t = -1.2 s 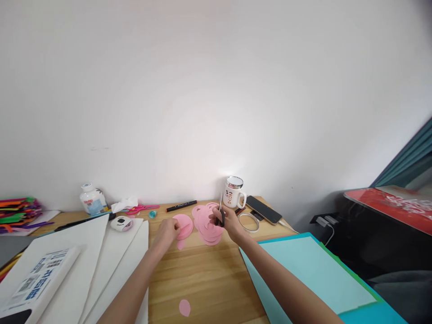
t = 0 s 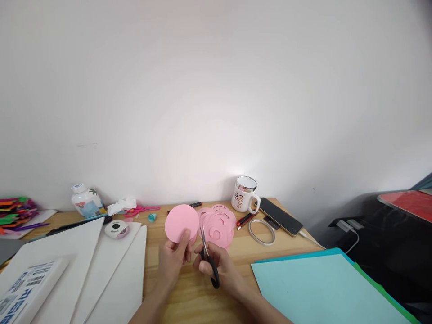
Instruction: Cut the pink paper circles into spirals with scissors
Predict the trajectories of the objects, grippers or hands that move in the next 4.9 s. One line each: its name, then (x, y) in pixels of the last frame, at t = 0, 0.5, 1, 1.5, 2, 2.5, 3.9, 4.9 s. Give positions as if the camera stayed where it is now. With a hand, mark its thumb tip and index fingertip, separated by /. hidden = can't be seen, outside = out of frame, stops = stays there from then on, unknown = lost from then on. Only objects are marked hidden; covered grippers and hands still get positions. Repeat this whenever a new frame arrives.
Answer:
pink paper circle: (182, 224) (189, 232) (189, 234) (189, 234) (193, 235) stops
left hand: (191, 231)/(191, 254) (200, 240)/(196, 262) (201, 242)/(195, 265) (201, 240)/(195, 266) (204, 243)/(198, 267) (202, 241)/(193, 269) (203, 243)/(196, 267) (204, 244)/(199, 263)
right hand: (200, 270)/(196, 259) (202, 274)/(201, 260) (202, 272)/(200, 264) (197, 273)/(203, 266) (202, 268)/(204, 262) stops

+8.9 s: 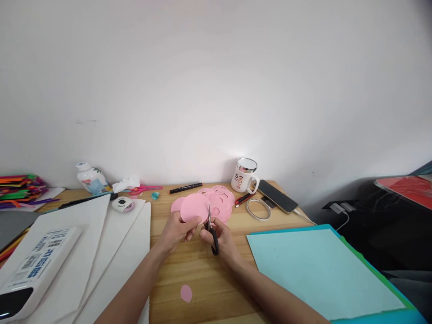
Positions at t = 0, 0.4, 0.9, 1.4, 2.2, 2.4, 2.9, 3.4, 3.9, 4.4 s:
left hand: (202, 218)/(194, 231) (201, 216)/(191, 228) (197, 212)/(190, 222) (202, 219)/(194, 230) (200, 214)/(190, 224) (199, 214)/(194, 223) (202, 218)/(199, 226) (201, 216)/(192, 226) (199, 213)/(194, 222) (202, 217)/(195, 225)

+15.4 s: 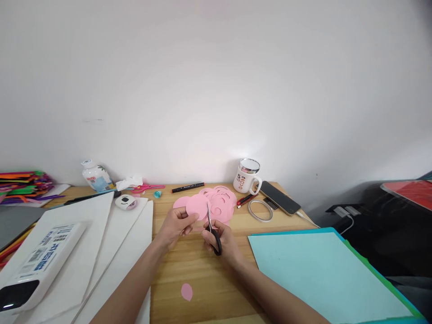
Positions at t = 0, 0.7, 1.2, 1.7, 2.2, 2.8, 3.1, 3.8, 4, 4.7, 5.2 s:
left hand: (201, 215)/(191, 224) (203, 217)/(200, 227) (204, 220)/(201, 226) (203, 219)/(197, 225) (201, 216)/(195, 222) (205, 220)/(201, 226) (205, 220)/(199, 227) (202, 217)/(195, 225) (202, 216)/(194, 224) (204, 219)/(198, 227) (204, 219)/(200, 226)

